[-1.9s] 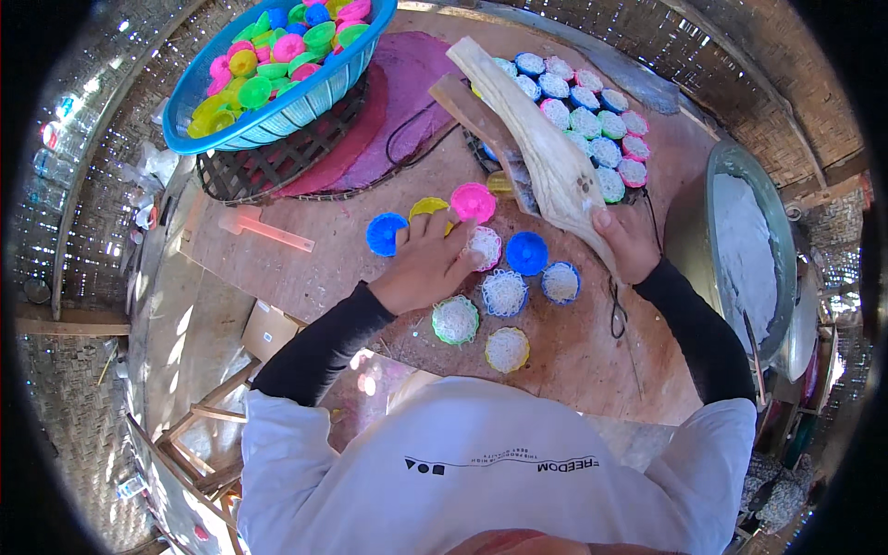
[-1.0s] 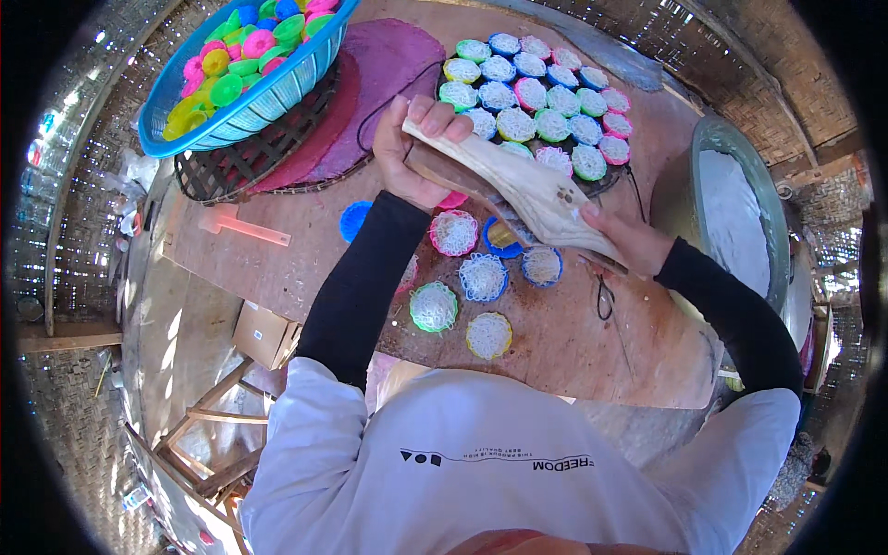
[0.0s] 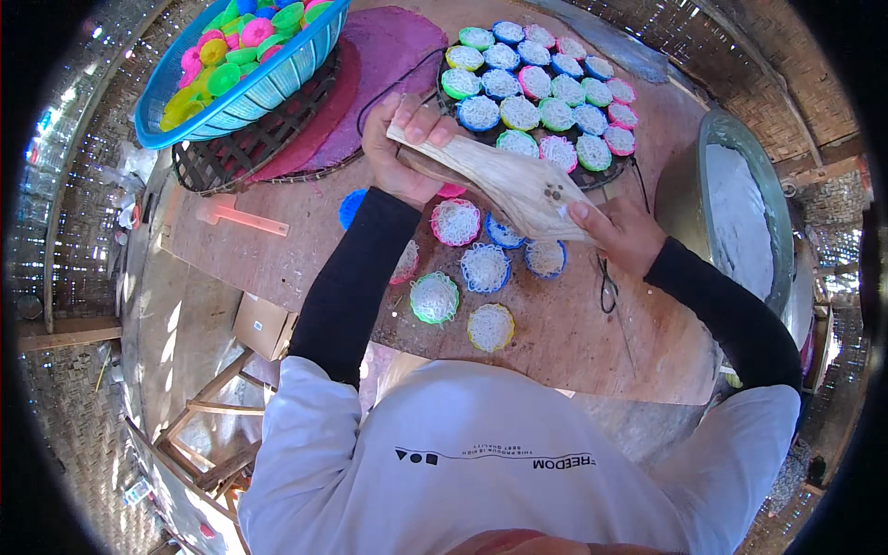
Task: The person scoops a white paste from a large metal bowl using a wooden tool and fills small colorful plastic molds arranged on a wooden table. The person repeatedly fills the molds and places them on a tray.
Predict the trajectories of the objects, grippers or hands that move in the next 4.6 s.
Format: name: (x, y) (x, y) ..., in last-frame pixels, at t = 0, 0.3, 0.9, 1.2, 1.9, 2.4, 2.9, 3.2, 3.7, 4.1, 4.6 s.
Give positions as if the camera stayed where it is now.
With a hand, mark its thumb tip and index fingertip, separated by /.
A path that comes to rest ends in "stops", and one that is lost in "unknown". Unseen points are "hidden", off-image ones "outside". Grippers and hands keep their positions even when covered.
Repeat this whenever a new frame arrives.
pale wooden press handle with white plunger: (513, 185) (523, 192) (513, 183) (537, 175) (569, 142) (563, 143) (300, 169) (274, 192) (292, 182) (298, 171) (307, 164)
wooden press base with brass barrel: (493, 208) (501, 220) (488, 203) (508, 194) (535, 150) (522, 149) (328, 211) (311, 228) (324, 226) (325, 221) (333, 217)
left hand: (393, 97)/(392, 130) (405, 107)/(403, 139) (382, 90)/(390, 125) (407, 83)/(456, 77) (488, 207)/(503, 189) (517, 194)/(518, 141) (347, 203)/(357, 172) (317, 214)/(324, 185) (337, 202)/(325, 183) (335, 195)/(328, 177) (344, 184)/(329, 165)
right hand: (576, 205)/(600, 249) (586, 216)/(613, 259) (575, 207)/(597, 235) (602, 208)/(605, 237) (626, 199)/(605, 222) (622, 203)/(591, 217) (534, 211)/(525, 179) (531, 207)/(517, 170) (533, 213)/(509, 179) (541, 219)/(522, 182) (541, 219)/(530, 184)

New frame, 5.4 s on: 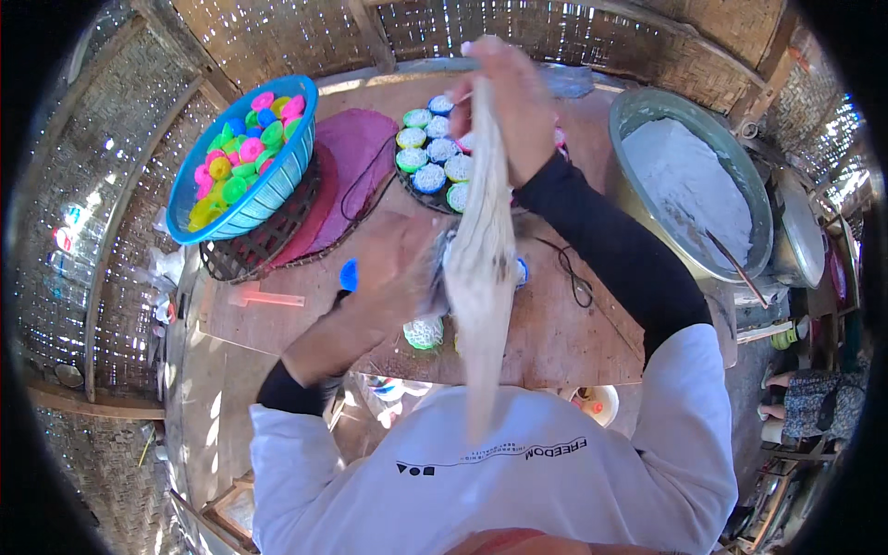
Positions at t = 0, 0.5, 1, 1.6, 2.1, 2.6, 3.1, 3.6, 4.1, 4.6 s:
pale wooden press handle with white plunger: (483, 243) (654, 305) (661, 237) (430, 181) (427, 167) (402, 172) (468, 157) (529, 114) (543, 102) (492, 98)
wooden press base with brass barrel: (436, 275) (394, 323) (477, 343) (339, 314) (374, 291) (364, 283) (428, 244) (526, 178) (537, 172) (524, 172)
wooden-handled knife: (721, 250) (721, 250) (721, 250) (706, 230) (758, 188) (713, 149) (690, 164) (726, 212) (654, 247) (639, 262)
left hand: (450, 247)/(449, 208) (406, 347)/(410, 312) (505, 326)/(519, 298) (353, 254)/(309, 230) (382, 234)/(351, 206) (377, 218)/(335, 193) (426, 195)/(397, 151) (523, 133)/(492, 108) (570, 145)/(551, 122) (522, 146)/(520, 123)
right hand: (481, 61)/(469, 82) (673, 262)/(659, 212) (752, 211)/(764, 209) (707, 229)/(715, 217) (731, 168)/(732, 168) (690, 146)/(686, 144) (666, 175)/(662, 172) (732, 222)/(726, 212) (675, 254)/(662, 269) (614, 262)/(616, 235)

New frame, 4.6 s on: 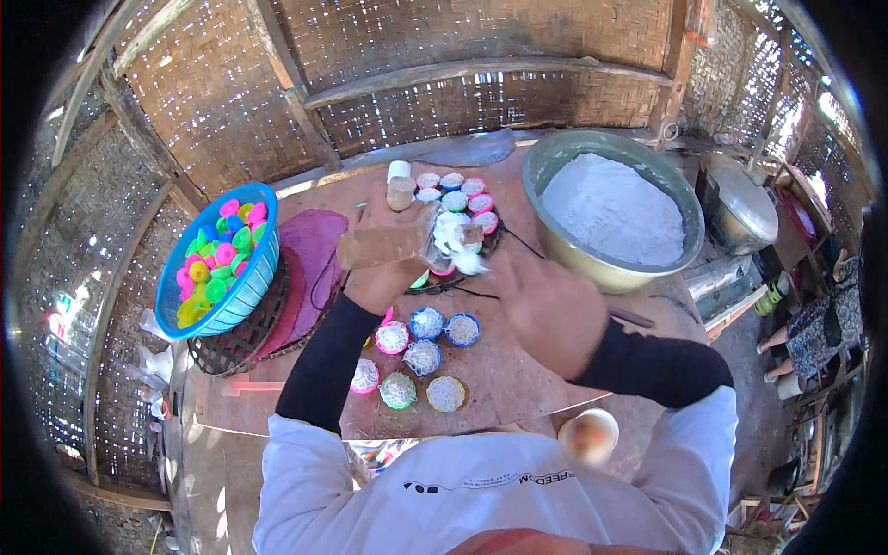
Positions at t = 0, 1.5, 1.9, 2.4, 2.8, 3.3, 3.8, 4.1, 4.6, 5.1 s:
pale wooden press handle with white plunger: (400, 189) (443, 268) (506, 300) (501, 287) (467, 333) (426, 248) (405, 281) (405, 284) (407, 286) (446, 268)
wooden press base with brass barrel: (437, 241) (325, 231) (356, 260) (416, 354) (462, 376) (409, 289) (394, 303) (392, 307) (393, 308) (427, 290)
wooden-handled knife: (534, 282) hidden (629, 243) stops
left hand: (431, 221)/(426, 203) (372, 243)/(362, 218) (393, 271)/(384, 248) (458, 378)/(435, 336) (482, 393)/(467, 347) (274, 225)/(323, 178) (308, 253)/(328, 247) (312, 257)/(331, 250) (310, 253)/(331, 245) (389, 262)/(407, 251)
right hand: (514, 289)/(509, 268) (598, 237)/(603, 231) (542, 274)/(479, 272) (494, 359)/(510, 240) (475, 390)/(469, 297) (494, 253)/(487, 280) (448, 278)/(466, 307) (442, 281)/(465, 312) (446, 290)/(472, 312) (484, 283)/(480, 289)

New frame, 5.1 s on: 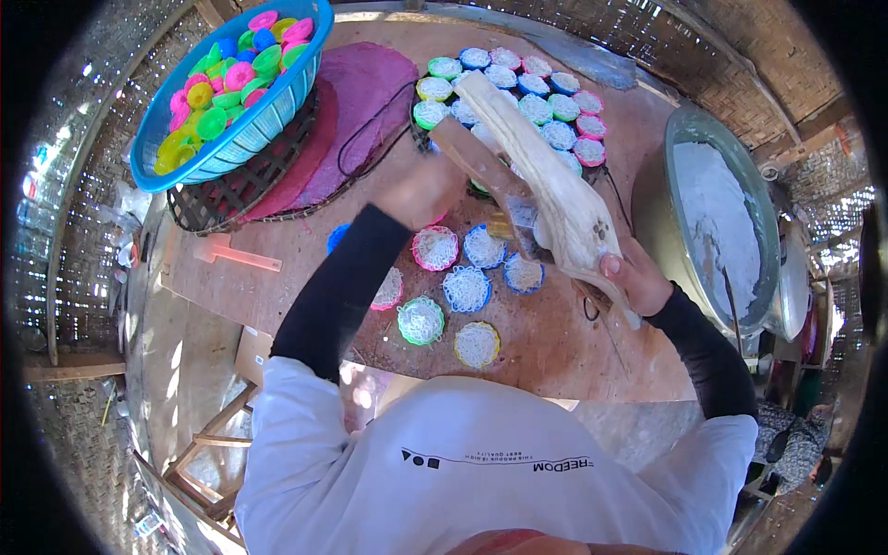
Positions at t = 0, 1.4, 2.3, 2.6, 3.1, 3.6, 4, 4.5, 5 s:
pale wooden press handle with white plunger: (558, 201) (478, 154) (428, 156) (426, 151) (412, 164) (410, 165) (438, 143) (452, 126) (463, 103)
wooden press base with brass barrel: (519, 215) (432, 193) (408, 184) (411, 178) (397, 191) (393, 189) (408, 164) (422, 144) (436, 121)
left hand: (488, 157)/(514, 152) (228, 73)/(317, 5) (303, 111)/(312, 124) (307, 108)/(315, 123) (300, 117)/(307, 132) (299, 112)/(307, 127) (317, 89)/(348, 75) (419, 174)/(429, 158) (398, 202)/(398, 183)
right hand: (606, 257)/(578, 244) (549, 192)/(515, 199) (487, 159)/(491, 199) (480, 157)/(517, 196) (459, 169)/(509, 212) (455, 179)/(507, 214) (487, 162)/(514, 202) (497, 155)/(512, 197) (509, 132)/(514, 178)

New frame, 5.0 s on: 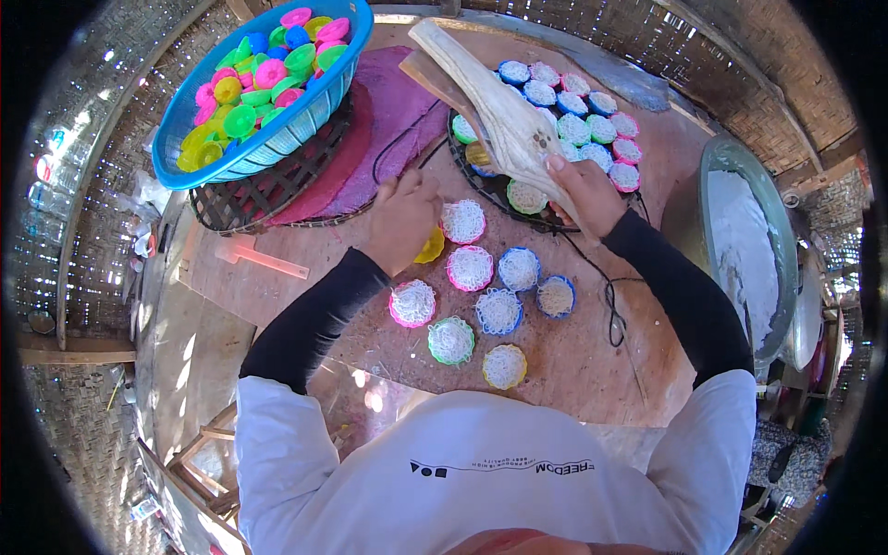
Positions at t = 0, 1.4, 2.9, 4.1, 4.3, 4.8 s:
pale wooden press handle with white plunger: (508, 122) (285, 228) (276, 230) (601, 346) (652, 446) (674, 256)
wooden press base with brass barrel: (479, 139) (263, 263) (254, 266) (470, 318) (486, 369) (505, 391)
left hand: (433, 217)/(434, 197) (309, 231)/(265, 213) (292, 233)/(259, 219) (479, 329)/(523, 257) (482, 405)/(514, 352) (581, 374)/(616, 335)
right hand: (554, 157)/(553, 202) (491, 208)/(472, 182) (469, 202)/(438, 185) (604, 197)/(613, 101) (638, 440)/(692, 387) (773, 256)/(763, 249)

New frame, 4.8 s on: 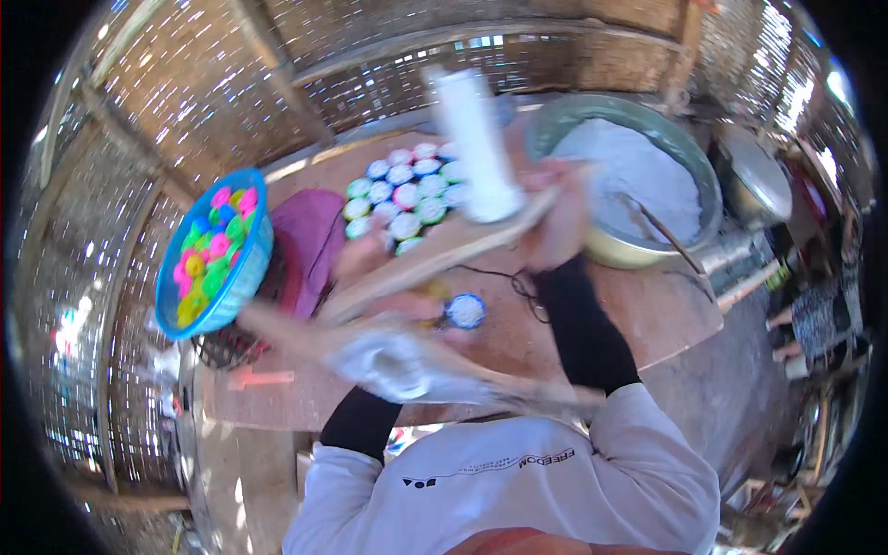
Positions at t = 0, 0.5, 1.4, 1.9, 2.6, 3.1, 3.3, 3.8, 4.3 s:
pale wooden press handle with white plunger: (479, 222) (371, 192) (403, 189) (405, 172) (417, 149) (366, 152) (336, 151) (415, 303) (443, 264)
wooden press base with brass barrel: (391, 365) (332, 355) (387, 276) (454, 229) (462, 214) (409, 196) (388, 174) (260, 285) (335, 337)
wooden-handled knife: (663, 233) (674, 202) (638, 193) (655, 215) (553, 264) (514, 249) (506, 297) (651, 230) (651, 230)
left hand: (453, 338)/(454, 297) (318, 276)/(297, 271) (394, 229)/(350, 206) (441, 224)/(429, 199) (458, 204)/(447, 179) (429, 203)/(409, 175) (389, 199)/(373, 183) (299, 289)/(279, 237) (357, 336)/(334, 314)
right hand: (570, 156)/(555, 160) (682, 210)/(683, 211) (637, 200)/(616, 193) (670, 214)/(658, 225) (548, 270)/(554, 261) (527, 274)/(531, 254) (530, 312)/(530, 292) (498, 233)/(449, 253) (444, 265)/(436, 207)

